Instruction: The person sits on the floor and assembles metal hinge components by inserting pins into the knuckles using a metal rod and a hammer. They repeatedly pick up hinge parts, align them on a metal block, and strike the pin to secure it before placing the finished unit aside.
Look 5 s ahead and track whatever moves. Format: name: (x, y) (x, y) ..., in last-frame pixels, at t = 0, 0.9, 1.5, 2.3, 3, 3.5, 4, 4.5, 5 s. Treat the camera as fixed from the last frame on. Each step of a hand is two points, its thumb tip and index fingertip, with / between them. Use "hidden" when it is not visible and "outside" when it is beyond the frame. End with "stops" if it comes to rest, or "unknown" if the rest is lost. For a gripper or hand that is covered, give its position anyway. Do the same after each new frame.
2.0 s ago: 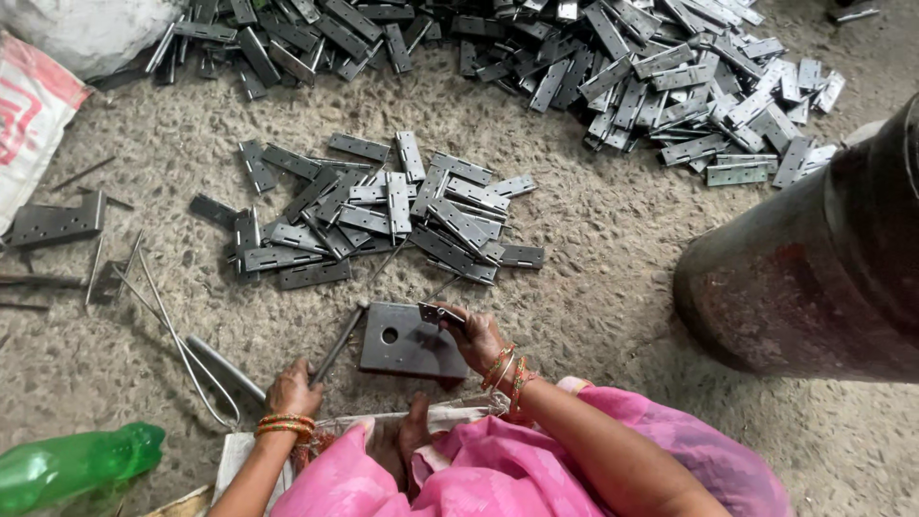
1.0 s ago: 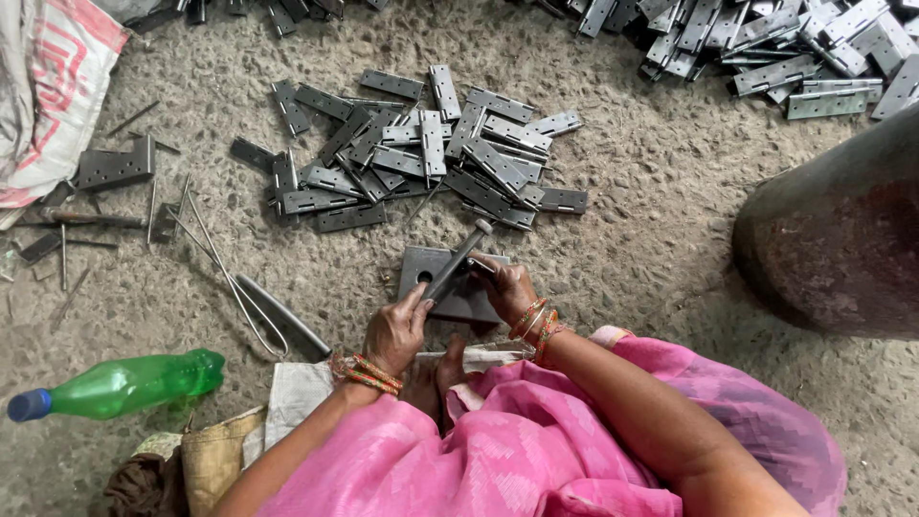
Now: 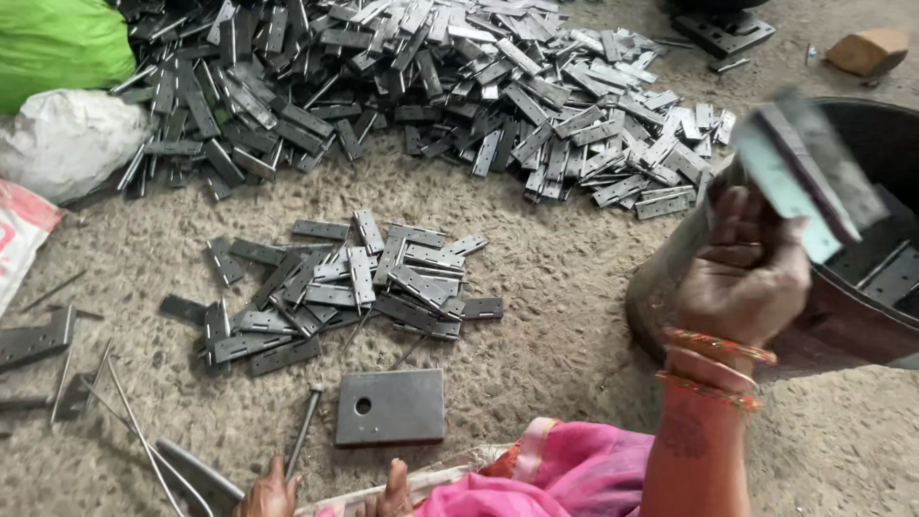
steel butt hinge: (297, 316) (297, 316) (289, 310) (285, 344) (316, 382) (337, 349) (418, 382) (409, 364) (401, 375)
left hand: (304, 468)/(281, 438) (302, 436)/(290, 431) (322, 331)/(292, 316) (283, 375)/(266, 358) (320, 400)/(326, 393) (335, 377)/(323, 362) (415, 418)/(408, 402) (393, 393)/(389, 374) (382, 387)/(383, 371)
right hand: (792, 223)/(782, 197) (426, 358)/(414, 355) (448, 363)/(438, 361) (457, 334)/(423, 352) (414, 393)/(414, 380) (415, 400)/(414, 390) (422, 381)/(422, 383) (417, 369)/(415, 360) (426, 373)/(420, 369)

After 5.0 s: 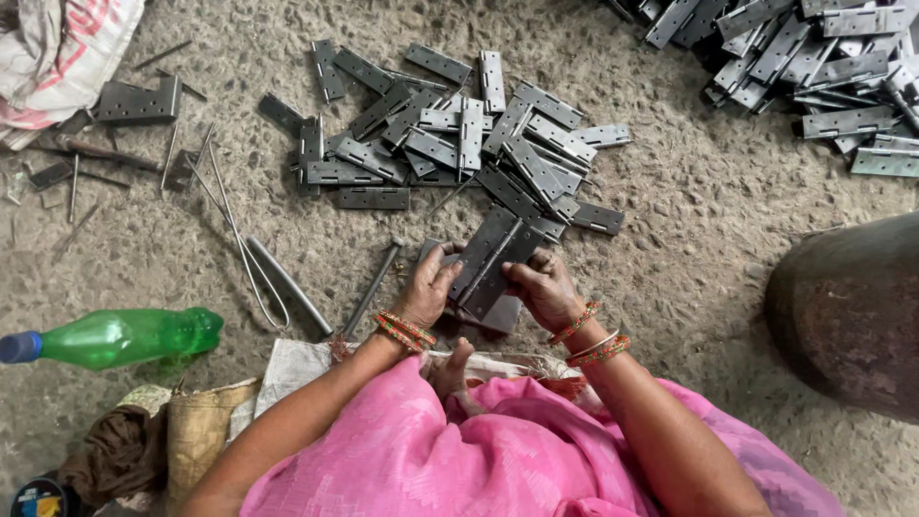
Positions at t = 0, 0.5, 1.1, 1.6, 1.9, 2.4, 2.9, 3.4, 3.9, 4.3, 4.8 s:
steel butt hinge: (492, 264) (480, 283) (479, 271) hidden hidden hidden hidden hidden hidden hidden hidden
steel butt hinge: (365, 158) (365, 158) (365, 158) (365, 158) (365, 158) (365, 158) (365, 158) (378, 180) (402, 147) (449, 259) (507, 254)
left hand: (460, 264)/(465, 247) (455, 281)/(459, 263) (414, 270)/(417, 257) (417, 282)/(422, 276) (424, 281)/(427, 276) (361, 233)/(358, 222) (361, 165)/(372, 144) (357, 216)/(353, 198) (402, 200)/(398, 193) (439, 292)/(430, 282) (481, 282)/(479, 276)
right hand: (509, 265)/(504, 258) (492, 284)/(488, 273) (490, 272)/(484, 274) outside unknown

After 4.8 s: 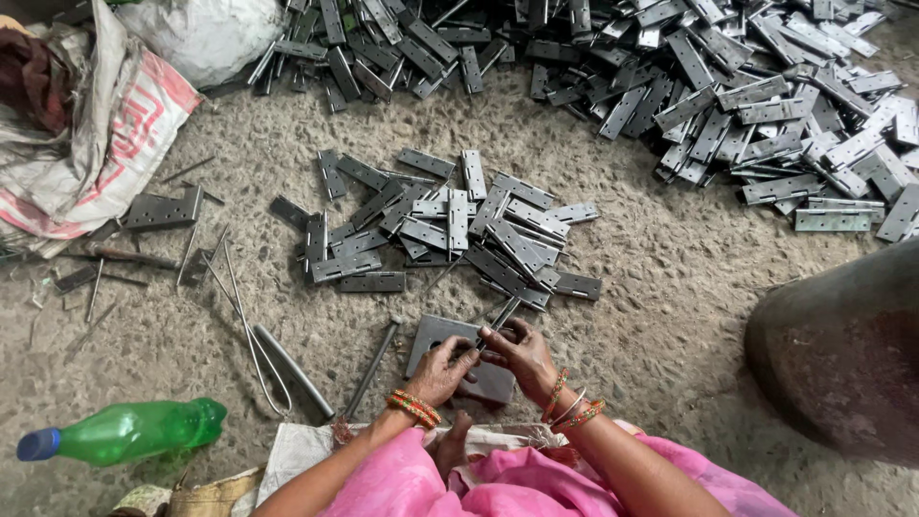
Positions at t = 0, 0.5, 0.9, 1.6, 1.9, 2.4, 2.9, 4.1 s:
steel butt hinge: (495, 325) (486, 332) (464, 338) (436, 297) (431, 306) (436, 313) (431, 330) (471, 350)
left hand: (477, 353)/(474, 347) (460, 350)/(464, 346) (449, 335)/(455, 362) (431, 315)/(430, 327) (425, 315)/(429, 330) (419, 315)/(413, 315) (432, 332)/(434, 340) (436, 330)/(443, 331)
right hand: (488, 332)/(490, 325) (473, 333)/(475, 324) (476, 330)/(465, 340) (488, 324)/(480, 324) (489, 325)/(481, 324) (488, 325)/(481, 322) (489, 322)/(483, 318) (479, 311)/(469, 306)

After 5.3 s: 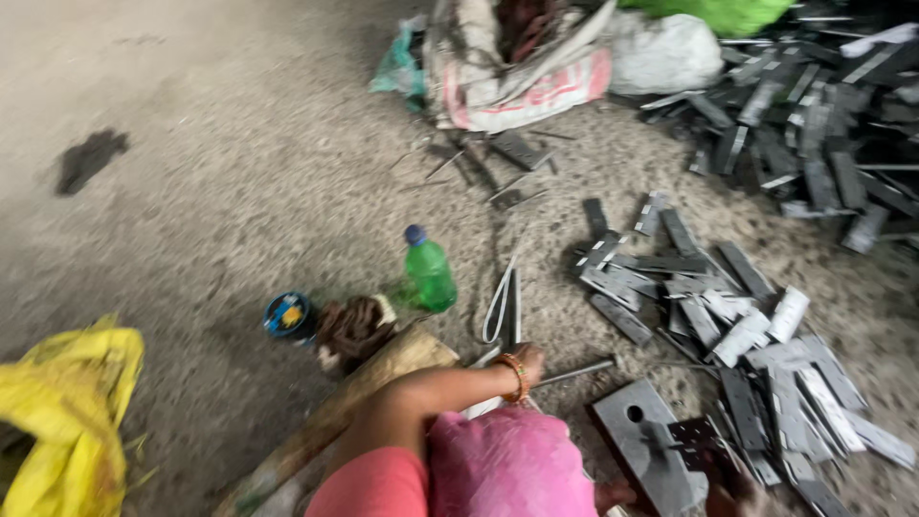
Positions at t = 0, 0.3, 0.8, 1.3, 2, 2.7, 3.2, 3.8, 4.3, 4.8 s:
long steel bolt used as hammer: (572, 373) (573, 372) (567, 369) (564, 346) (612, 330) (681, 406) (712, 388) (693, 212) (719, 355) (688, 431)
steel butt hinge: (692, 442) (668, 439) (656, 431) (659, 428) (662, 428) (665, 433) (668, 437) (665, 438) (665, 443) (668, 453)
left hand: (543, 362)/(538, 364) (530, 378)/(536, 364) (522, 376)/(540, 345) (526, 353)/(525, 336) (566, 330)/(548, 336) (608, 398)/(589, 399) (637, 399)/(628, 393) (635, 324)/(636, 335) (633, 360)/(612, 372) (612, 423)/(582, 415)
right hand: (714, 446)/(722, 433) (670, 446)/(677, 431) (651, 432)/(656, 412) (686, 425)/(658, 401) (659, 432)/(667, 412) (663, 440)/(673, 420) stops

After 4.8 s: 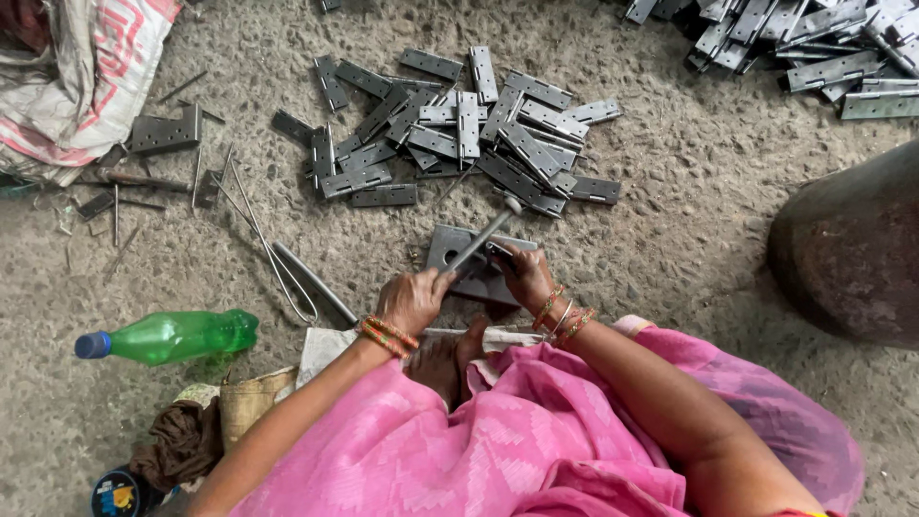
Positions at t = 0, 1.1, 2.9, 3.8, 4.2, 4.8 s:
long steel bolt used as hammer: (478, 240) (419, 229) hidden (386, 268) stops
steel butt hinge: (508, 178) (508, 178) (508, 178) (508, 178) (513, 185) (500, 220)
left hand: (451, 276)/(432, 291) (415, 270)/(412, 278) unknown
right hand: (491, 254)/(485, 235) (490, 263)/(480, 243) (701, 109)/(685, 82) (600, 234)/(592, 225) (580, 235)/(570, 224) (547, 246)/(538, 237)

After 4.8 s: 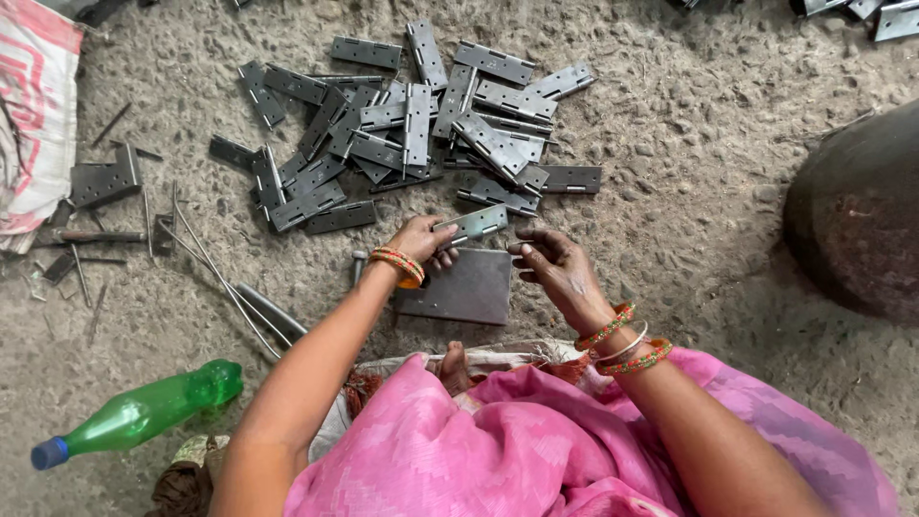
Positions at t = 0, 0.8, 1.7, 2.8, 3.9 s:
long steel bolt used as hammer: (356, 276) (356, 276) (356, 276) (357, 289) (363, 192)
steel butt hinge: (471, 225) (434, 256) (510, 267) (480, 259) (478, 268)
left hand: (458, 228)/(459, 228) (432, 283)/(421, 275) (488, 274)/(486, 277) (368, 312)/(353, 309) (341, 256)/(356, 246)
right hand: (526, 248)/(518, 236) (498, 285)/(496, 272) (523, 254)/(518, 254) (492, 264)/(481, 245) (477, 264)/(464, 239)

